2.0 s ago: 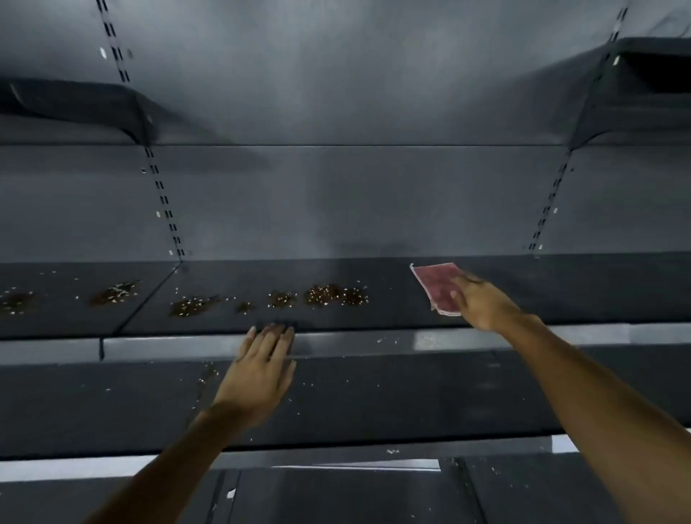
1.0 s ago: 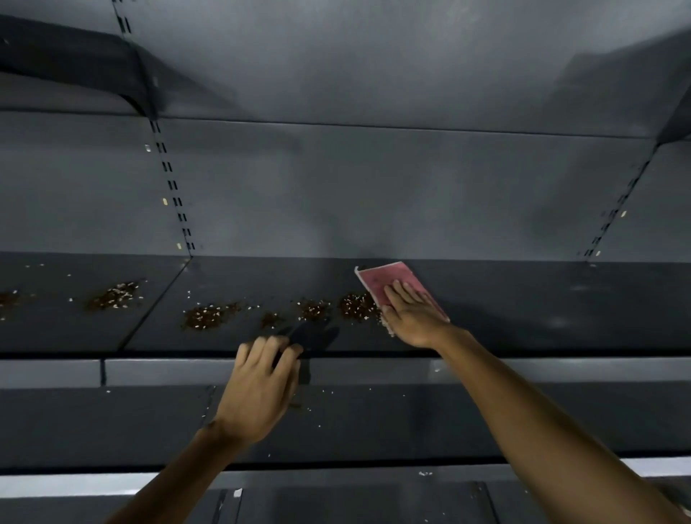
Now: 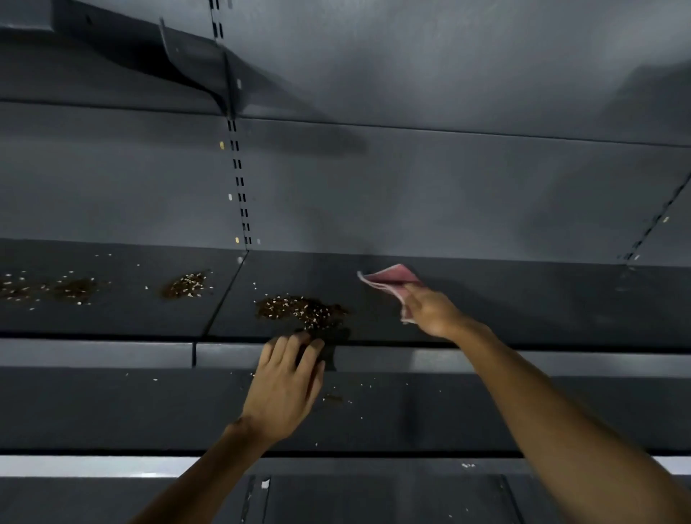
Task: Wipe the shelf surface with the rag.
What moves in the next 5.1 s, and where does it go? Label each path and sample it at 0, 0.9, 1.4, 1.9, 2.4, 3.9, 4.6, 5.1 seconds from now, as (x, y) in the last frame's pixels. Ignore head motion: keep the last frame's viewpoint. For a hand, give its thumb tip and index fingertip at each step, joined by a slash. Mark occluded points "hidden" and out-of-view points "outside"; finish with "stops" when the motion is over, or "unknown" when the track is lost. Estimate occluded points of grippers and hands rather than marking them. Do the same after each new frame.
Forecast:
pink rag: (396, 284) (349, 300) (238, 292) (214, 271) (316, 281) (125, 284) (117, 262) (211, 272)
pile of brown and white crumbs: (308, 312) (290, 309) (204, 306) (180, 295) (180, 295) (94, 296) (87, 292) (87, 292)
left hand: (321, 363)/(318, 343) (231, 358)/(237, 332) (160, 360)/(171, 325) (158, 357)/(165, 326) (158, 357)/(165, 325) (62, 358)/(73, 323) (46, 355)/(60, 322) (48, 353)/(59, 322)
right hand: (397, 294)/(380, 292) (330, 313)/(346, 291) (216, 311)/(236, 283) (231, 264)/(230, 266) (297, 307)/(308, 285) (96, 313)/(117, 285) (126, 261)/(129, 262) (195, 270)/(204, 272)

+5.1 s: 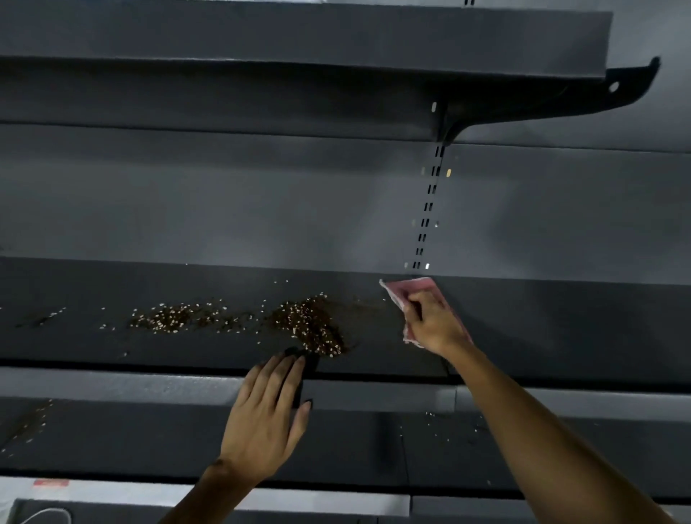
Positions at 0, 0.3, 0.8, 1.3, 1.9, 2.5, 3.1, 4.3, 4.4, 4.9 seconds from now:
pink rag: (417, 303) (410, 302) (354, 300) (279, 298) (406, 270) (339, 318) (251, 299) (326, 296) (297, 299) (335, 269)
pile of brown and white crumbs: (308, 324) (308, 324) (308, 324) (266, 330) (281, 330) (281, 330) (246, 322) (259, 325) stops
left hand: (306, 394)/(296, 358) (303, 394)/(300, 357) (237, 388)/(231, 358) (238, 387)/(234, 360) (239, 388)/(232, 359) (236, 390)/(231, 360) (215, 395)/(216, 359) (219, 391)/(219, 359) (217, 394)/(219, 359) (185, 397)/(199, 362)
right hand: (403, 301)/(402, 302) (392, 306)/(395, 288) (334, 309)/(340, 284) (273, 306)/(266, 291) (413, 253)/(391, 252) (318, 330)/(317, 308) (262, 290)/(256, 294) (326, 287)/(326, 283) (296, 289)/(298, 289) (347, 256)/(337, 259)

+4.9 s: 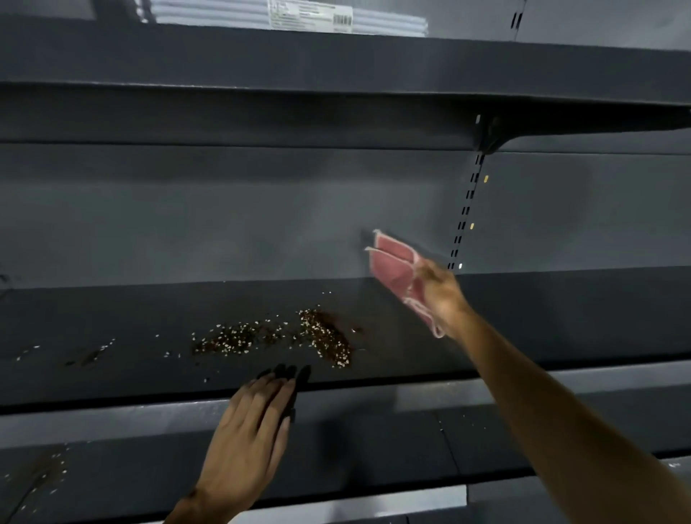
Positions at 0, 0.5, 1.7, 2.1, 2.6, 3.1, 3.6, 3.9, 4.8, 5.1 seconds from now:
pink rag: (402, 276) (369, 317) (225, 306) (309, 282) (421, 305) (313, 293) (258, 308) (248, 306) (327, 345) (266, 362)
pile of brown and white crumbs: (325, 336) (325, 336) (208, 346) (211, 347) (211, 347) (211, 347) (211, 347) (208, 347) (199, 348) (199, 348)
left hand: (289, 415)/(290, 379) (236, 424)/(243, 386) (190, 441)/(190, 396) (196, 440)/(186, 393) (193, 440)/(187, 395) (183, 443)/(187, 397) (176, 446)/(185, 398) (178, 447)/(189, 399) (169, 450)/(186, 403) (127, 449)/(150, 402)
right hand: (415, 262)/(401, 266) (358, 320)/(354, 307) (236, 286)/(236, 291) (324, 262)/(307, 273) (408, 303)/(400, 293) (294, 286)/(295, 290) (255, 296)/(249, 297) (241, 308)/(243, 298) (327, 343)/(330, 342) (264, 355)/(272, 360)

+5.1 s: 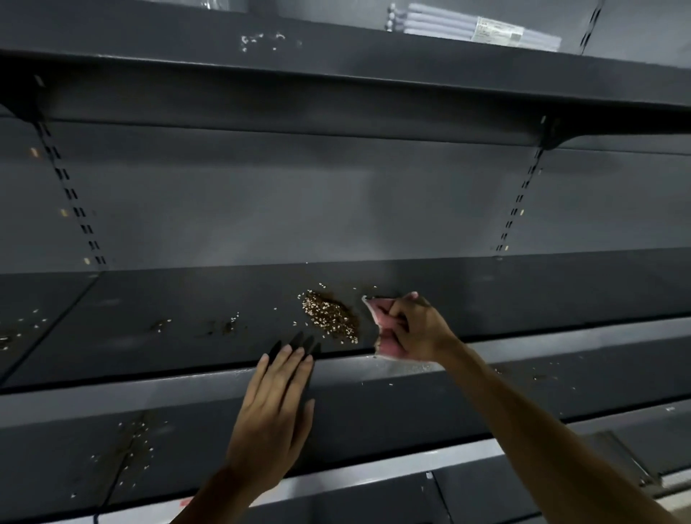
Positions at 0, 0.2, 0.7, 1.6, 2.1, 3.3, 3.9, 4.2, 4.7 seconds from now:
pink rag: (392, 325) (353, 325) (279, 320) (418, 290) (318, 288) (238, 293) (346, 270) (296, 268) (194, 293)
pile of brown and white crumbs: (329, 316) (318, 313) (250, 326) (270, 313) (264, 318) (196, 331) stops
left hand: (311, 395)/(309, 359) (290, 399)/(289, 362) (276, 398)/(268, 355) (285, 386)/(277, 347) (201, 387)/(199, 350) (153, 399)/(163, 361) (152, 385)/(162, 355) stops
right hand: (392, 318)/(395, 323) (355, 326)/(354, 321) (287, 322)/(282, 317) (394, 299)/(399, 274) (323, 293)/(318, 279) (239, 274)/(231, 265) (343, 267)/(344, 262) (284, 272)/(287, 265) (192, 276)/(186, 279)

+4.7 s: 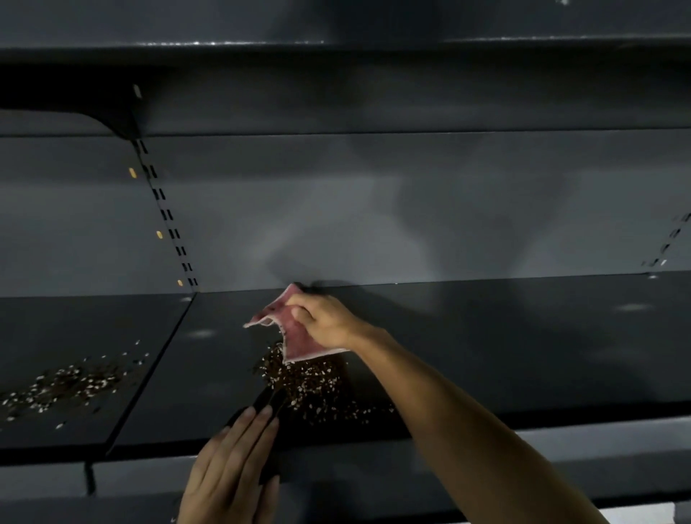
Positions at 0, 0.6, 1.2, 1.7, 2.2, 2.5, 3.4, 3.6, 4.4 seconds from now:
pink rag: (296, 326) (515, 303) (340, 306) (298, 317) (485, 363) (424, 369) (173, 379) (164, 378) (323, 342)
pile of brown and white crumbs: (306, 379) (306, 379) (306, 379) (306, 379) (306, 379) (306, 379) (161, 373) (160, 369) (14, 389)
left hand: (274, 465)/(276, 414) (273, 466)/(273, 414) (274, 466)/(275, 415) (275, 468)/(276, 416) (273, 473)/(272, 421) (211, 491)/(222, 434) (50, 508)/(81, 452) (59, 501)/(86, 448) (59, 494)/(72, 443)
right hand: (294, 308)/(285, 309) (526, 287)/(515, 284) (344, 293)/(335, 292) (297, 289)/(283, 293) (484, 338)/(473, 332) (425, 361)/(415, 340) (173, 373)/(176, 354) (178, 372)/(173, 347) (330, 330)/(329, 314)

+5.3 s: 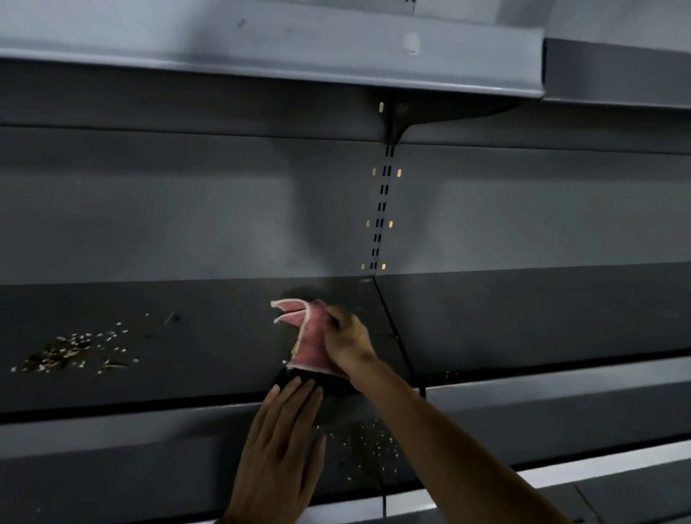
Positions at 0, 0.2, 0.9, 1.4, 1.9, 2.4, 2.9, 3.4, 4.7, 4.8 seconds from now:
pink rag: (312, 337) (279, 338) (416, 294) (474, 361) (352, 382) (389, 310) (417, 335) (327, 345) (385, 312) (366, 327)
pile of brown and white crumbs: (280, 349) (280, 349) (280, 349) (280, 349) (280, 349) (280, 349) (280, 349) (275, 349) (255, 356) (255, 356)
left hand: (321, 427)/(316, 388) (301, 435)/(296, 395) (306, 430)/(297, 392) (308, 432)/(297, 399) (300, 439)/(293, 394) (299, 443)/(291, 393) (273, 441)/(269, 396) (256, 446)/(252, 400) (201, 436)/(194, 394) (200, 432)/(193, 393)
right hand: (332, 314)/(318, 305) (299, 317)/(284, 309) (432, 274)/(413, 276) (493, 345)/(477, 341) (366, 353)/(353, 341) (413, 290)/(396, 288) (427, 330)/(421, 325) (336, 333)/(321, 326) (403, 293)/(387, 293) (373, 306)/(364, 301)

